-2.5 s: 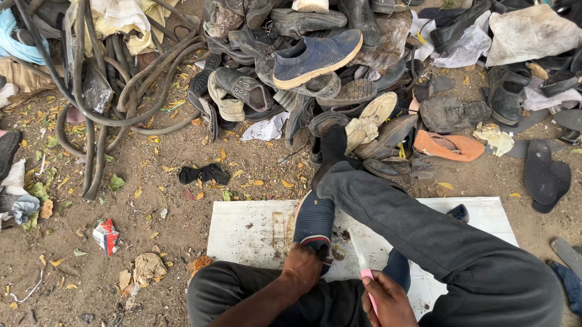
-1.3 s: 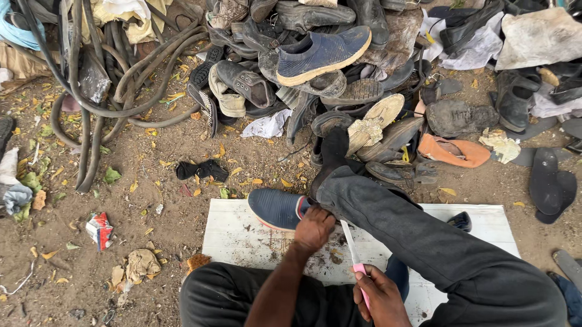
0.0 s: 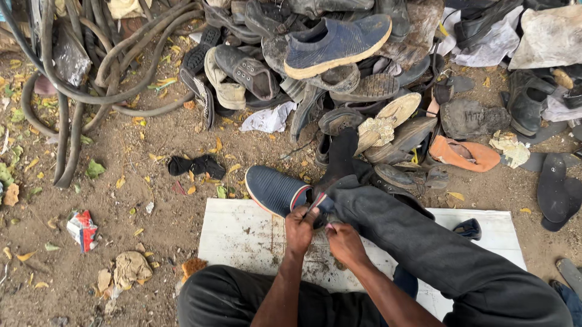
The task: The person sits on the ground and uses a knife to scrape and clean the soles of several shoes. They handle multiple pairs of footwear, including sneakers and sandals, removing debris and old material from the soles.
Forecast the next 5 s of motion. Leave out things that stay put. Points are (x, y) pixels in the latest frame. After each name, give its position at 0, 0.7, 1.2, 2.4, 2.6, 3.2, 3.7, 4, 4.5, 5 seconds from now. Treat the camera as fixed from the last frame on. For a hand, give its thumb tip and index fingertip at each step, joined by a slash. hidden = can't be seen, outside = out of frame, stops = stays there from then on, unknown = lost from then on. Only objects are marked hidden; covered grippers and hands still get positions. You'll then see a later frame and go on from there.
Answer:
pink-handled knife: (327, 223) (322, 233) (311, 232) (319, 231) (318, 233) (310, 249) (325, 266) (332, 247) (333, 239) (328, 245)
navy knit sneaker with red-white stripe (upper): (282, 193) (281, 193) (284, 193) (281, 239) (278, 237) (276, 241) (269, 234) (284, 226) (297, 221) (296, 224)
beige sneaker sole with brown rim: hidden hidden (309, 211) (297, 211) (297, 212) (296, 223) (291, 219) (295, 222) (301, 214) (302, 217)
left hand: (317, 209)/(318, 214) (306, 204)/(306, 214) (285, 197)/(289, 198) (295, 220)/(297, 224) (297, 216)/(294, 223) (276, 211)/(283, 212) (300, 214)/(279, 209) (308, 230)/(294, 232) (313, 215)/(307, 226) (307, 213)/(306, 223)
right hand: (331, 237)/(331, 240) (322, 245)/(322, 243) (310, 239)/(309, 238) (319, 233)/(325, 237) (324, 247)/(321, 244) (314, 258)/(314, 256) (330, 277)/(329, 273) (334, 258)/(335, 256) (337, 249)/(335, 248) (331, 253)/(329, 253)

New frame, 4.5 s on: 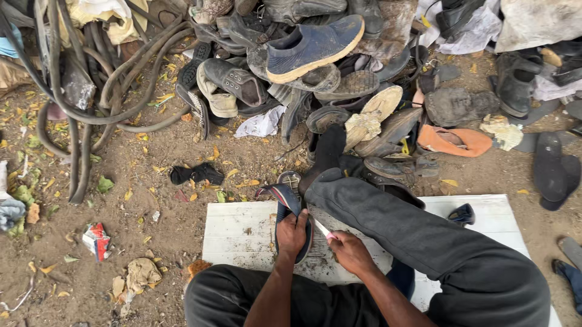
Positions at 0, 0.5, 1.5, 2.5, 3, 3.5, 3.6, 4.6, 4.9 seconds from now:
pink-handled knife: (327, 233) (322, 239) (316, 260) (319, 300) (315, 287) (313, 285) (314, 285) (291, 196) (303, 213)
navy knit sneaker with red-white stripe (upper): (291, 218) (290, 220) (290, 222) (295, 224) (290, 218) (254, 227) (253, 226) (264, 233) (263, 229)
beige sneaker sole with brown rim: (295, 211) (296, 213) (299, 213) (299, 216) (300, 215) (296, 224) (299, 223) (306, 228) (304, 214)
left hand: (306, 211)/(302, 222) (300, 209)/(301, 220) (293, 208)/(290, 221) (289, 207)/(288, 222) (282, 206)/(283, 221) (285, 216)/(274, 195) (290, 212)/(272, 197) (284, 201)/(283, 203) (284, 203)/(281, 203)
right hand: (331, 243)/(330, 242) (324, 247)/(324, 247) (315, 266)/(318, 265) (317, 299)/(319, 293) (313, 302)/(317, 301) (317, 298)/(320, 288) (318, 298)/(320, 287) (297, 207)/(291, 191) (304, 228)/(301, 206)

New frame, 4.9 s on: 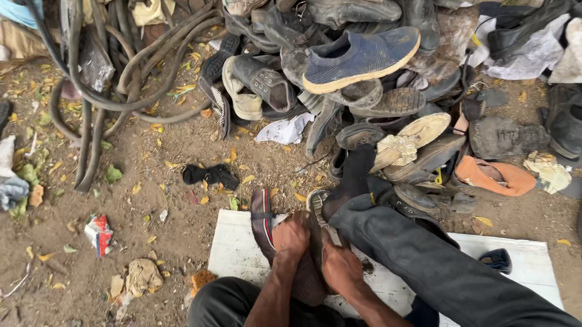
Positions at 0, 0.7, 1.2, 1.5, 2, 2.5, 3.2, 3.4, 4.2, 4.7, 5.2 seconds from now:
pink-handled knife: (326, 234) (323, 245) (324, 255) (317, 248) (331, 278) (319, 261) (331, 294) (317, 285) outside (360, 281) (360, 280)
navy knit sneaker with red-white stripe (upper): (280, 245) (279, 249) (275, 252) (273, 251) (271, 265) (270, 282) (285, 293) (291, 300) outside (305, 309) (309, 301)
beige sneaker sole with brown rim: (326, 234) (328, 237) (330, 236) (326, 231) (333, 243) (336, 242) (336, 248) (340, 246) (333, 260) (340, 246) (341, 230)
left hand: (305, 220)/(301, 219) (300, 222)/(297, 220) (298, 232)/(295, 221) (294, 231)/(289, 217) (323, 264)/(314, 229) (311, 310)/(301, 277) outside outside outside (340, 283)/(327, 281) (326, 258)/(323, 256)
right hand: (326, 252)/(324, 226) (327, 263)/(323, 236) (334, 285)/(330, 259) (327, 268)/(318, 247) (340, 294)/(335, 270) (335, 288)/(327, 259) (359, 321)/(344, 294) (345, 302)/(322, 281) outside (374, 307)/(369, 278) (371, 298)/(363, 274)

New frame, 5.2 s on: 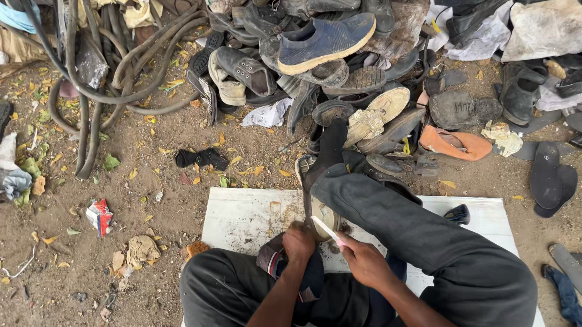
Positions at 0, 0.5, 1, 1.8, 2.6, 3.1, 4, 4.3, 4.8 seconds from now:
pink-handled knife: (333, 235) (302, 219) (304, 225) (316, 232) (326, 239) (314, 234) (320, 229) (358, 223) (419, 213)
navy knit sneaker with red-white stripe (upper): (291, 265) (287, 269) (288, 272) (286, 271) (285, 271) (285, 269) (290, 236) (577, 165) hidden
left hand: (306, 226)/(304, 225) (304, 224)/(301, 230) (299, 226)/(297, 230) (305, 229)/(303, 236) (305, 236)/(305, 245) (307, 235)/(306, 240) (308, 230)/(315, 234) (290, 227)/(287, 230) (300, 234)/(303, 234)
right hand: (341, 248)/(335, 231) (317, 235)/(307, 220) (319, 240)/(310, 224) (325, 235)/(316, 225) (337, 250)/(326, 236) (332, 250)/(316, 230) (322, 244)/(320, 241) (532, 178)/(530, 174) (411, 233)/(406, 225)

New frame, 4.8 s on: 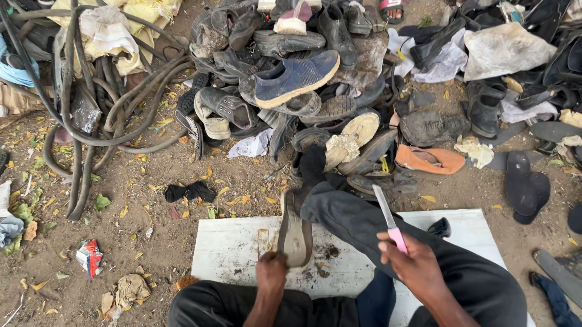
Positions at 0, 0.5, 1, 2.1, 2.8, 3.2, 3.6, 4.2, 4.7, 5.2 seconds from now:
pink-handled knife: (392, 227) (386, 224) (363, 230) (351, 244) (287, 248) (290, 253) (285, 247) (292, 261) (287, 253) (287, 257)
beige sneaker sole with brown rim: (295, 229) (5, 191) hidden hidden hidden hidden hidden hidden hidden hidden
dusty black leather shoe: (283, 134) (283, 134) (285, 126) (278, 229) (275, 226) (274, 224) (272, 223) (275, 225) (277, 228) (281, 226)
left hand: (284, 259)/(288, 258) (23, 239)/(38, 229) (289, 137)/(271, 135) (264, 243)/(262, 239) (265, 248)/(267, 240) (263, 246)/(267, 243) (266, 247)/(268, 241) (270, 242)/(270, 241) (276, 242)/(273, 242) (283, 241)/(277, 245)
right hand: (386, 247)/(382, 240) (381, 242)/(378, 237) (363, 242)/(366, 237) (362, 257)/(357, 253) (290, 253)/(294, 251) (297, 258)/(298, 253) (293, 259)/(294, 254) (293, 264)/(298, 266) (288, 256)/(292, 259) (288, 265)/(287, 273)

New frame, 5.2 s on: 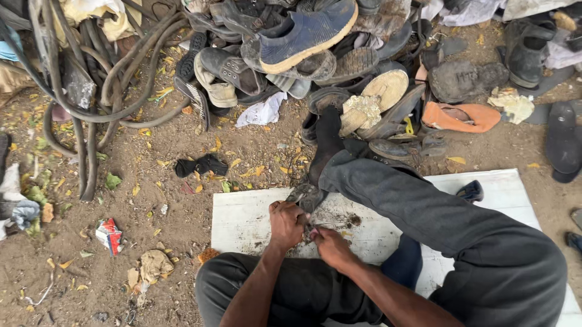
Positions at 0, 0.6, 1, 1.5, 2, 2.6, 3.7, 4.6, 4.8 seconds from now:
pink-handled knife: (312, 231) (322, 248) (323, 253) (329, 260) (335, 259) (343, 258) (333, 227) (323, 239) (330, 225)
dusty black leather shoe: (305, 202) (312, 202) (318, 202) (327, 207) (335, 207) (331, 219) (282, 214) (283, 215) (288, 219)
left hand: (307, 216)/(301, 220) (325, 218)/(317, 224) (332, 219)/(329, 229) (344, 218)/(342, 227) (344, 209)/(342, 219) (327, 248)/(334, 240) (326, 214)/(322, 213) (320, 206)/(317, 207) (320, 194)/(314, 194)
right hand: (313, 239)/(312, 247) (320, 258)/(318, 261) (324, 259)/(320, 266) (328, 262)/(321, 273) (325, 255)/(320, 262) (342, 261)/(338, 264) (332, 230)/(334, 230) (322, 239)/(324, 240) (327, 222)/(330, 226)

